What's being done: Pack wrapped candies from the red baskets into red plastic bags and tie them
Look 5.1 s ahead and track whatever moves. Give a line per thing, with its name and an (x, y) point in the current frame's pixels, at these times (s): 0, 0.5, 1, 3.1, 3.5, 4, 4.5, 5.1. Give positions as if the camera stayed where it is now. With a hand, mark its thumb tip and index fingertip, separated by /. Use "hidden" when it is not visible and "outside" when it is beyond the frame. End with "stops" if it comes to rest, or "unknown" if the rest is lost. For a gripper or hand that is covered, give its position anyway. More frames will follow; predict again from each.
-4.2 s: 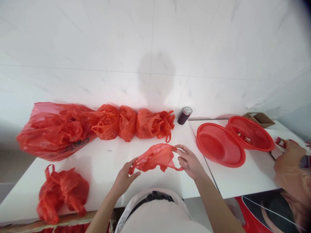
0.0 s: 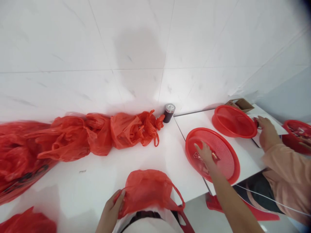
red plastic bag: (148, 191) (151, 183) (148, 178) (149, 182) (148, 185) (138, 196) (118, 222) (115, 222)
bunch of red wrapped candies: (202, 157) (199, 154) (196, 150) (145, 187) (142, 192) (132, 197) (114, 223) hidden
few red wrapped candies: hidden (213, 157) hidden (198, 152) (179, 163) (140, 197) outside hidden
left hand: (126, 189)/(126, 199) (127, 178)/(127, 190) (129, 177)/(128, 195) (133, 177)/(132, 190) (129, 183)/(129, 197) (113, 202)/(114, 219) (88, 221)/outside outside/(109, 213)

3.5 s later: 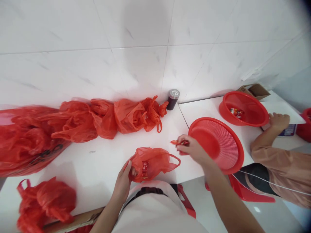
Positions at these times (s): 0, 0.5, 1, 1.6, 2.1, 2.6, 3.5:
red plastic bag: (150, 164) (140, 172) (123, 190) (119, 189) (112, 194) (122, 186) (124, 180)
bunch of red wrapped candies: (144, 170) (135, 173) (120, 190) hidden hidden hidden hidden
few red wrapped candies: (179, 143) (141, 172) (119, 199) hidden hidden hidden hidden
left hand: (132, 161)/(132, 172) (119, 175)/(119, 188) (98, 187)/(96, 203) (111, 201)/(114, 182) (113, 180)/(118, 193) (113, 188)/(121, 186) (101, 194)/(110, 194)
right hand: (176, 147)/(178, 145) (165, 168)/(164, 159) (160, 162)/(161, 157) (127, 199)/(120, 196) (122, 189)/(116, 189) (121, 175)/(114, 172) (147, 162)/(150, 166)

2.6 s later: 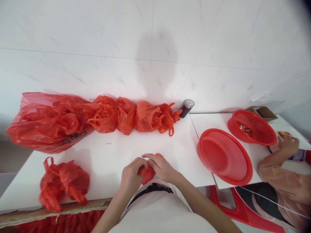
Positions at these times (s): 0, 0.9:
red plastic bag: (148, 170) (141, 171)
left hand: (139, 171)/(147, 171) (122, 178)/(127, 180)
right hand: (149, 160)/(141, 157) (161, 159)/(164, 163)

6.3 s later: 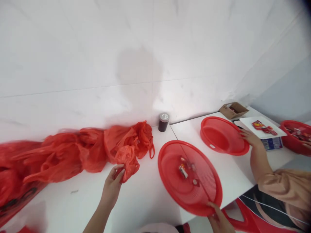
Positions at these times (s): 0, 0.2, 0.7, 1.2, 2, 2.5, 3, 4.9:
red plastic bag: (127, 161) (128, 181) (120, 209) (125, 219) (129, 215) (133, 205) (129, 197) (126, 193)
red mesh basket: (190, 177) (191, 160) stops
bunch of colorful wrapped candies: (187, 171) (199, 166) (199, 166) (199, 166) (199, 166) (199, 166) (183, 168) (123, 199)
left hand: (125, 169)/(123, 165) (122, 189)/(120, 178) (98, 218)/(104, 215) (112, 232)/(114, 222) (98, 224)/(99, 215) (115, 212)/(119, 206) (116, 207)/(119, 199) (108, 219)/(108, 212)
right hand: (210, 209)/(209, 201) (191, 199)/(196, 186) (153, 189)/(154, 190) (135, 198)/(134, 196) (160, 182)/(163, 168) (173, 163)/(175, 157) (179, 175)/(181, 161) unknown

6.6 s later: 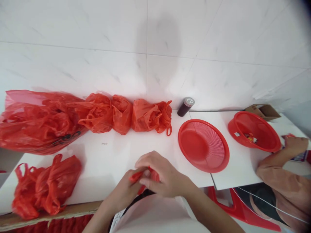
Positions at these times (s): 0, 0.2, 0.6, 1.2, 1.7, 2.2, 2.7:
red plastic bag: (147, 177) (142, 172) (142, 165) (144, 170) (141, 160) (144, 163) (145, 164)
left hand: (147, 176)/(148, 183) (141, 164)/(145, 175) (133, 181)/(143, 181) (128, 175)/(133, 178) (126, 174)/(127, 167) (133, 167)/(136, 164) (136, 168)/(134, 165)
right hand: (143, 181)/(137, 174) (149, 173)/(147, 174) (142, 161)/(134, 158) (155, 154)/(157, 161) (148, 161)/(151, 155) (157, 159)/(152, 159) (156, 157)/(152, 158)

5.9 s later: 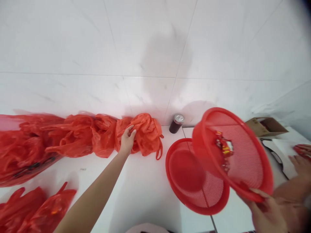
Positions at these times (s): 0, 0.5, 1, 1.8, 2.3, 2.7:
red plastic bag: (143, 129) (140, 133) (103, 194) (77, 232) (113, 232) (124, 221)
red mesh basket: (233, 154) (205, 174) (182, 190) (175, 199) stops
left hand: (137, 130)/(135, 126) (127, 129)/(129, 126) (87, 197)/(91, 192) (64, 231)/(77, 217) (42, 231)/(55, 219) (70, 230)/(56, 208)

